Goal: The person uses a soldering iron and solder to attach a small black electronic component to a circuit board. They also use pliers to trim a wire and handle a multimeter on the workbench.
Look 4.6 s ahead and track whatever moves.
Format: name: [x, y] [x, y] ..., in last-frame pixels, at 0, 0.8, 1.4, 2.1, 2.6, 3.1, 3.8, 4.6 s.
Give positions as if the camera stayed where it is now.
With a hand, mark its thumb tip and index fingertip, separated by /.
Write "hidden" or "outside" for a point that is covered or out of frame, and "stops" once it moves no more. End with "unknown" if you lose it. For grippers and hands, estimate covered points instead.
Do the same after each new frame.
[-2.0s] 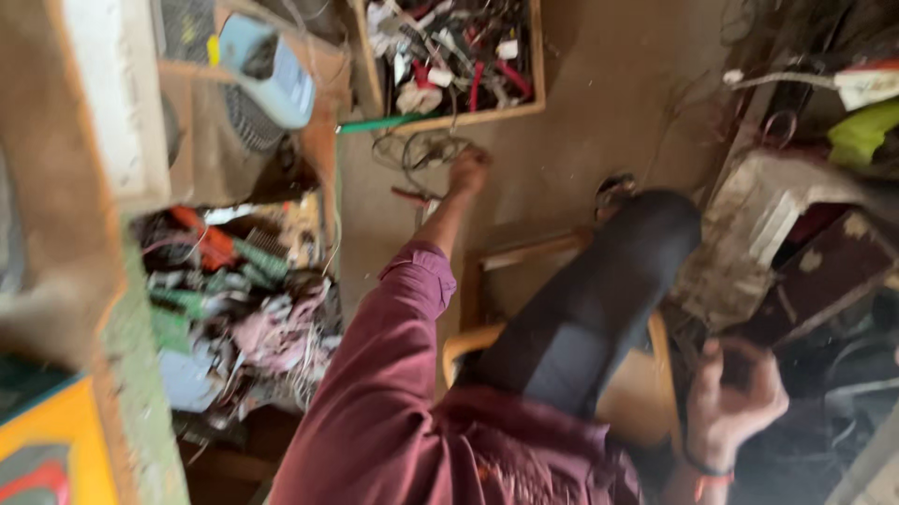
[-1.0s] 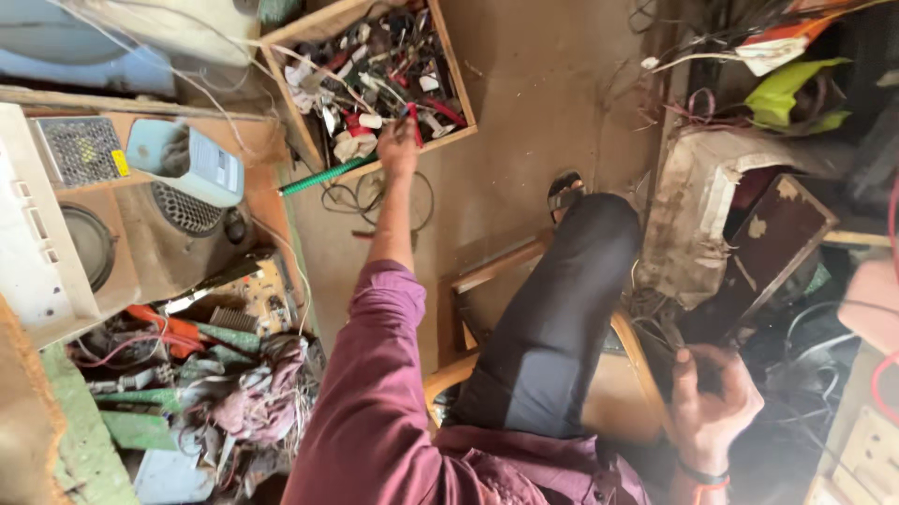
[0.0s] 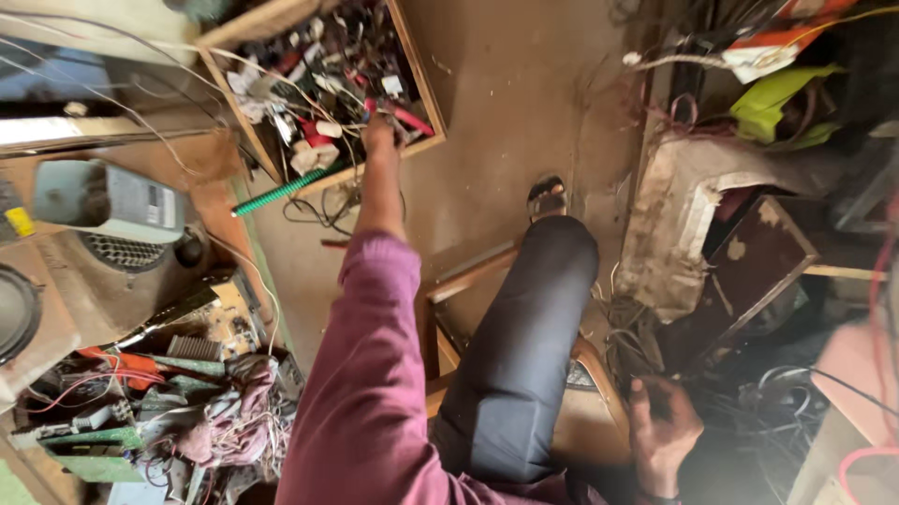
pink-handled combination pliers: [385, 108] [553, 373] outside outside outside outside outside [586, 497]
left hand: [373, 73]/[393, 83] [511, 503]/[508, 485] outside outside outside [581, 498]/[568, 481] [639, 490]/[635, 486] [670, 485]/[666, 463]
right hand: [635, 373]/[646, 370] outside outside outside outside outside outside/[645, 499] [592, 470]/[635, 466]

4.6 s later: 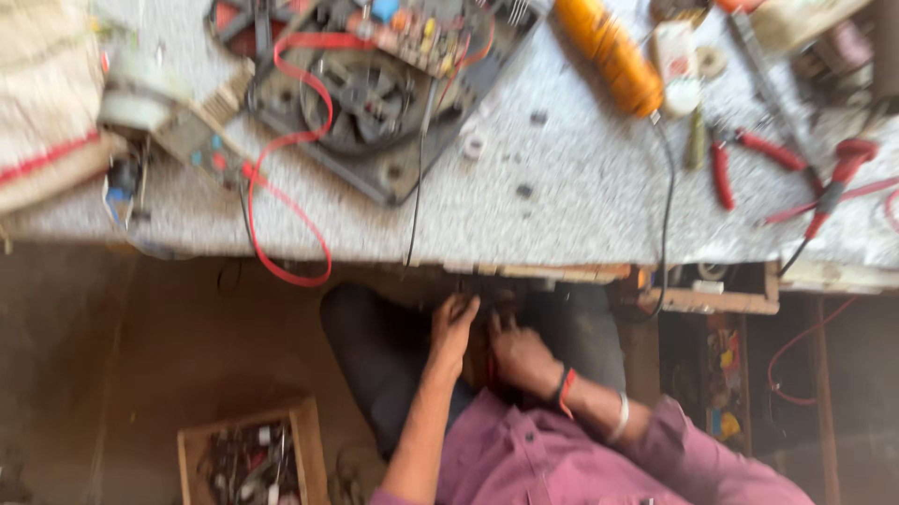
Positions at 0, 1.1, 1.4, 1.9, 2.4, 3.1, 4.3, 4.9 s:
pink-handled combination pliers: [492, 366] [511, 339] [552, 303] [572, 277] [614, 268] [635, 181] [629, 201] [637, 214]
small metal wire piece: hidden hidden hidden [537, 191] [564, 218] [629, 210] [638, 226] [650, 227]
left hand: [483, 287]/[480, 282] [448, 247]/[461, 243] [485, 206]/[486, 202] [530, 196]/[532, 190] [559, 226]/[552, 213] [615, 214]/[610, 201] [611, 235]/[622, 216] [629, 241]/[635, 219]
right hand: [489, 348]/[488, 307] [518, 374]/[508, 276] [533, 360]/[513, 271] [562, 330]/[531, 254] [585, 285]/[582, 222] [599, 199]/[633, 130] [593, 200]/[600, 155] [584, 222]/[611, 197]

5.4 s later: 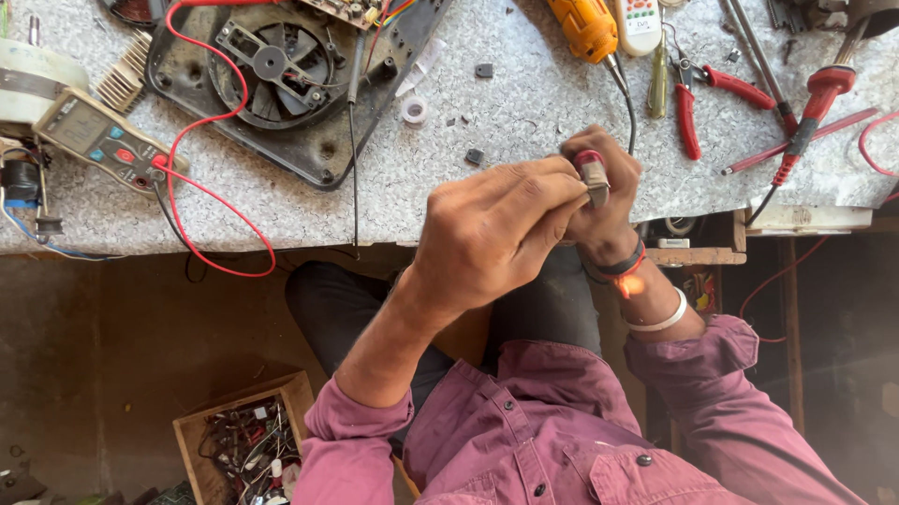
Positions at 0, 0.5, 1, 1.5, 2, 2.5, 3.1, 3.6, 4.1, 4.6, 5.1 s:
pink-handled combination pliers: [593, 174] [582, 167] [592, 167] [593, 171] [598, 179] [610, 197] [613, 198] [614, 155] [566, 89] [571, 100] [571, 100]
small metal wire piece: [593, 188] [578, 169] [598, 196] [611, 201] [611, 213] [626, 232] [633, 228] hidden hidden hidden hidden
left hand: [580, 197]/[573, 185] [565, 178]/[560, 165] [584, 200]/[578, 189] [597, 215]/[596, 195] [595, 220]/[595, 204] [615, 238]/[609, 222] [618, 233]/[617, 218] [503, 177]/[499, 170] [443, 148]/[433, 147] [438, 153]/[427, 144] [442, 160]/[435, 149]
right hand: [547, 165]/[569, 158] [546, 171]/[557, 112] [538, 174]/[571, 117] [553, 157]/[571, 123] [556, 154]/[572, 141] [564, 167]/[583, 172] [567, 169]/[580, 174] [565, 140]/[596, 122] [561, 118]/[579, 85] [505, 164]/[452, 149] [486, 161]/[478, 140]

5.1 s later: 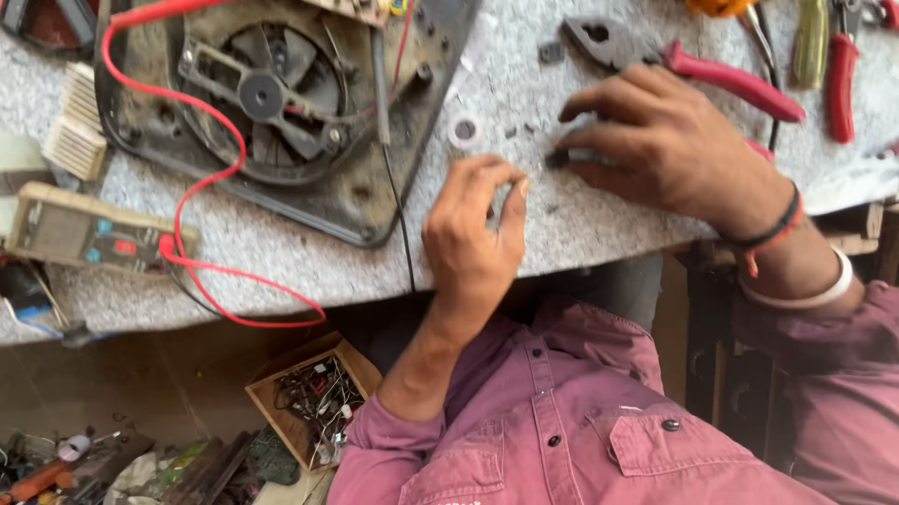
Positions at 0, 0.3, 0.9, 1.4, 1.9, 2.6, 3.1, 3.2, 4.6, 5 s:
small black electronic component: [556, 159] [560, 165] [562, 170] [558, 168] [560, 169] [560, 176] stops
left hand: [523, 189]/[514, 178] [529, 177]/[520, 166] [534, 181]/[527, 169] [536, 182]/[528, 177] [528, 176]/[520, 173] [526, 182]/[520, 176] [528, 185]/[520, 180] [528, 186]/[520, 181] [506, 181]/[498, 173] [514, 170]/[506, 165]
right hand: [574, 176]/[565, 151] [573, 179]/[564, 149] [567, 172]/[569, 151] [564, 175]/[575, 152] [564, 176]/[572, 154] [564, 176]/[564, 158] [562, 177]/[564, 157] [562, 177]/[564, 157] [777, 79]/[798, 56] unknown

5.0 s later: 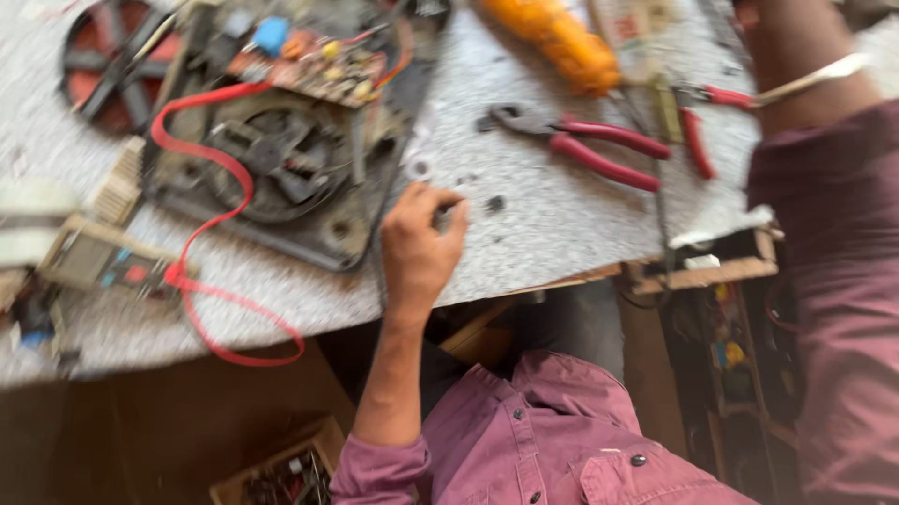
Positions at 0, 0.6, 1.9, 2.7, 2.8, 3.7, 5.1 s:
round tin of soldering flux: hidden [651, 26] [540, 166] [539, 169] [544, 163] [548, 113] [555, 117]
left hand: [465, 207]/[457, 203] [471, 200]/[463, 193] [500, 201]/[493, 197] [492, 202]/[486, 192] [484, 202]/[479, 193] [469, 201]/[461, 194] [455, 175]/[446, 171]

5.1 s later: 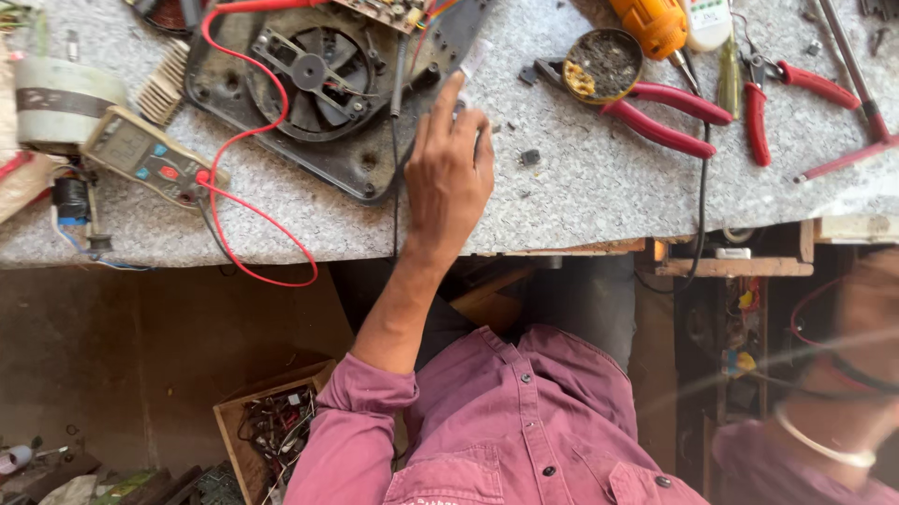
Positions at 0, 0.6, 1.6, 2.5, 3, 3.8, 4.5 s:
red-handled soldering iron: hidden [732, 175] [618, 178] [620, 181] [617, 180] [664, 157] [740, 121]
left hand: [487, 127]/[479, 121] [462, 124]/[456, 119] [475, 110]/[465, 109] [485, 116]/[475, 111] [491, 118]/[480, 113] [500, 167]/[488, 161] [498, 161]/[489, 151]

